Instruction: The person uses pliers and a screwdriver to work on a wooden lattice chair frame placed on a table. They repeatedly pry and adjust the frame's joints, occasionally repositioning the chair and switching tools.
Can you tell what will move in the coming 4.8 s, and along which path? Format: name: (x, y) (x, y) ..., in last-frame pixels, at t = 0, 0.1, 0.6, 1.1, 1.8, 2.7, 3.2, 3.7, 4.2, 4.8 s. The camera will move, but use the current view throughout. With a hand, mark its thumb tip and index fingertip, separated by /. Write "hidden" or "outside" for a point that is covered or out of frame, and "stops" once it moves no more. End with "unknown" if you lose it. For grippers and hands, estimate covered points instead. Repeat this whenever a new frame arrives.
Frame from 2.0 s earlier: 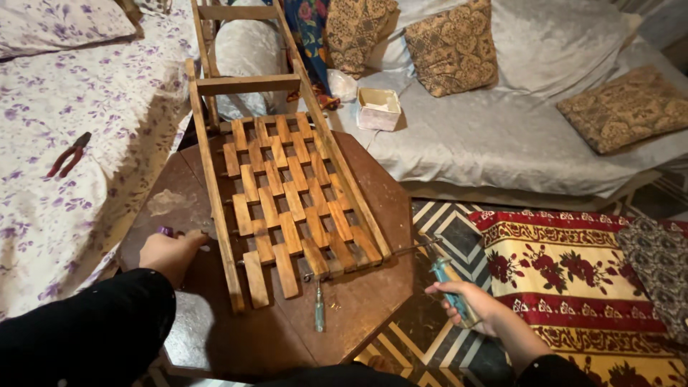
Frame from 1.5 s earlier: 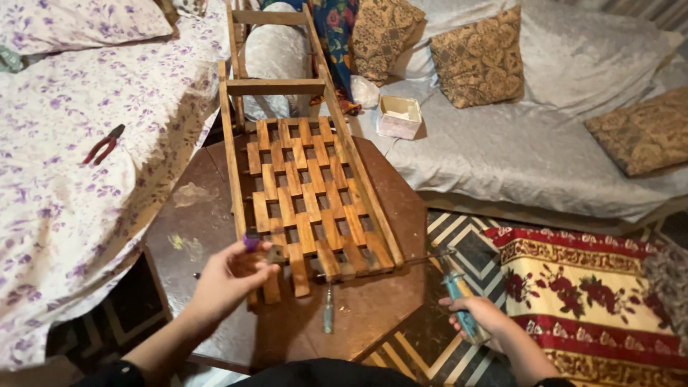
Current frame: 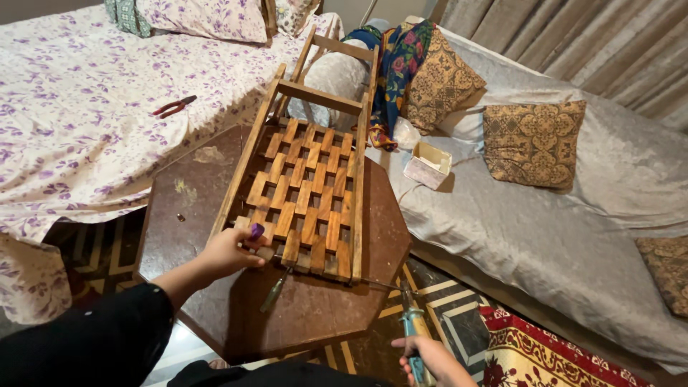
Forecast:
blue and cream handled pliers: (415, 328) (415, 329) (415, 328) (414, 324) (409, 312) (410, 313) (417, 314) stops
small wooden block: (265, 254) (270, 252) (275, 253) (276, 257) stops
left hand: (261, 262)/(264, 243) (265, 261)/(270, 244) (274, 262)/(272, 230) (274, 269)/(270, 232) (277, 270)/(272, 224) (273, 274)/(257, 243) (270, 274)/(257, 257) (264, 262)/(271, 254) (274, 255)/(272, 250) (267, 249)/(265, 246)
right hand: (407, 351)/(396, 346) (407, 352)/(396, 347) (407, 350)/(396, 344) (399, 340)/(398, 338) (397, 325)/(399, 331) (400, 327)/(403, 331) (406, 322)/(410, 331) stops

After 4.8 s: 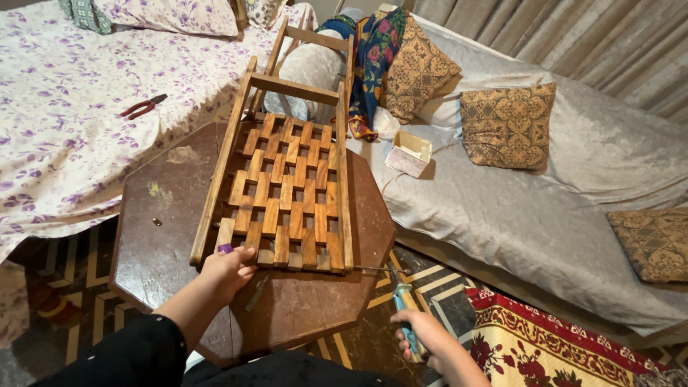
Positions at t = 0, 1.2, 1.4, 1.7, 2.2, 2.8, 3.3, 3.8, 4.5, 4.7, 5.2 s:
blue and cream handled pliers: (405, 304) (385, 303) (385, 306) (385, 309) (388, 316) (392, 332) (379, 334) (381, 329) (392, 324) (390, 321) (388, 319)
small wooden block: hidden hidden hidden hidden hidden hidden (218, 190) (194, 187) (199, 259) (215, 269) (209, 273)
thin metal rod: (370, 269) (365, 269) (367, 271) (366, 272) (372, 281) (380, 296) (379, 288) (381, 285) (379, 283) (376, 281) (370, 279)
left hand: (250, 251)/(248, 247) (240, 252)/(241, 252) (221, 256)/(229, 251) (204, 254)/(222, 255) (178, 248)/(199, 253) (204, 202)/(210, 186) (223, 204)/(225, 190) (194, 195)/(199, 188) (200, 266)/(204, 254) (207, 270)/(212, 266) (176, 274)/(207, 269)
right hand: (395, 318)/(401, 321) (374, 317)/(380, 320) (374, 320)/(380, 324) (373, 323)/(379, 327) (376, 334)/(380, 334) (371, 347)/(377, 354) (354, 335)/(364, 344) (357, 335)/(367, 343) (374, 334)/(375, 342) stops

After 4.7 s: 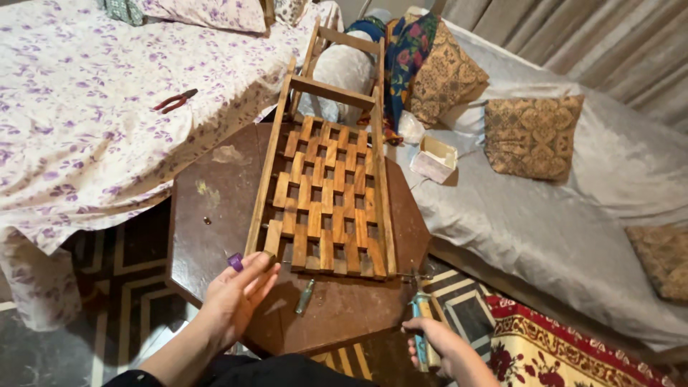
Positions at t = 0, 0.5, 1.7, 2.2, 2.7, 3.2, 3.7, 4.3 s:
blue and cream handled pliers: (423, 315) (421, 313) (417, 312) (418, 311) (417, 308) (417, 308) (420, 302) (408, 308)
small wooden block: (264, 260) (260, 265) (266, 255) (267, 259) (272, 258) stops
left hand: (259, 262)/(261, 258) (231, 264)/(258, 261) (264, 257)/(257, 252) (265, 262)/(259, 259) (263, 265)/(265, 258) (270, 264)/(269, 259) (274, 269)/(270, 260) (268, 269)/(257, 256)

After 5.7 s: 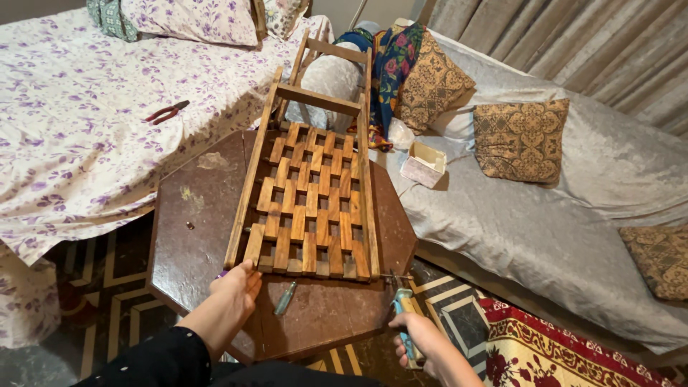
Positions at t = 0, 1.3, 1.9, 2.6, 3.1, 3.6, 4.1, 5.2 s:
blue and cream handled pliers: (405, 310) (382, 309) (380, 312) (405, 334) (423, 251) (397, 245) stops
left hand: (249, 263)/(251, 263) (246, 266)/(245, 263) (238, 258)/(221, 249) (212, 270)/(209, 255) (215, 271)/(213, 258) (206, 275)/(209, 264) (211, 282)/(221, 263) (224, 279)/(234, 261)
right hand: (395, 323)/(397, 326) (370, 327)/(373, 330) (365, 329)/(369, 329) (394, 331)/(395, 351) (411, 269)/(427, 262) (407, 266)/(421, 251) (396, 280)/(389, 288) (389, 277)/(384, 281)

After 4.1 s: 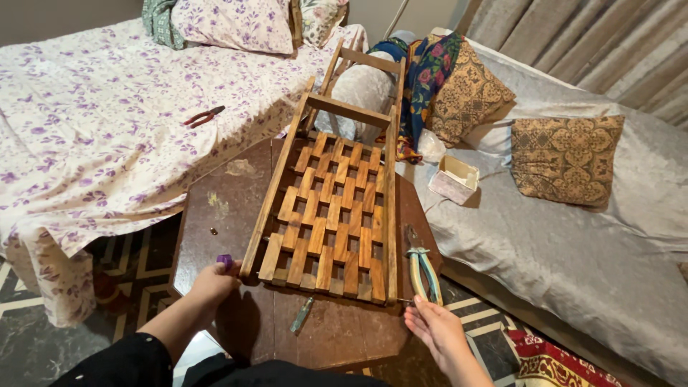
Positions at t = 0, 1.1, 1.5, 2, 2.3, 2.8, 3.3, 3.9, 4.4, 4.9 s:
thin metal rod: (405, 301) (403, 300) (402, 300) (403, 298) (405, 292) (406, 298) (399, 299) (395, 298) stops
left hand: (236, 285)/(246, 267) (248, 284)/(259, 267) (248, 283)/(254, 266) (244, 268)/(245, 258) (244, 260)/(245, 250) (244, 259)/(244, 250) (242, 264)/(248, 256) (238, 256)/(247, 249) (242, 257)/(255, 248) (239, 261)/(225, 259)
right hand: (421, 299)/(413, 306) (413, 295)/(407, 298) (412, 294)/(404, 297) (415, 294)/(407, 296) (416, 288)/(408, 290) (423, 295)/(415, 296) (414, 293)/(406, 295) (409, 293)/(399, 293) (402, 292)/(392, 292) (399, 295)/(390, 292)

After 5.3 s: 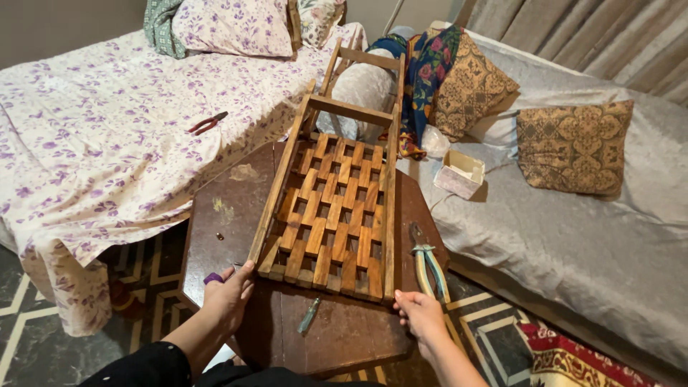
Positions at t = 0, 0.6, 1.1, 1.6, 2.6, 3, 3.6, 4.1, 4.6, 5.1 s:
small green screwdriver: (310, 314) (310, 314) (310, 314) (310, 314) (321, 325) (314, 309) (251, 224) (236, 217) hidden hidden
left hand: (248, 265)/(238, 263) (246, 265)/(237, 262) (241, 262)/(241, 255) (244, 254)/(241, 248) (245, 261)/(248, 260) (167, 282)/(176, 274) (17, 268)/(39, 255) outside outside outside/(8, 114)
right hand: (397, 293)/(395, 304) (410, 280)/(402, 302) (398, 295)/(397, 293) (407, 285)/(405, 284) (306, 347)/(315, 325) (318, 336)/(324, 327) (251, 249)/(262, 236) (184, 253)/(191, 253) (162, 205)/(166, 208) (213, 189)/(219, 183)

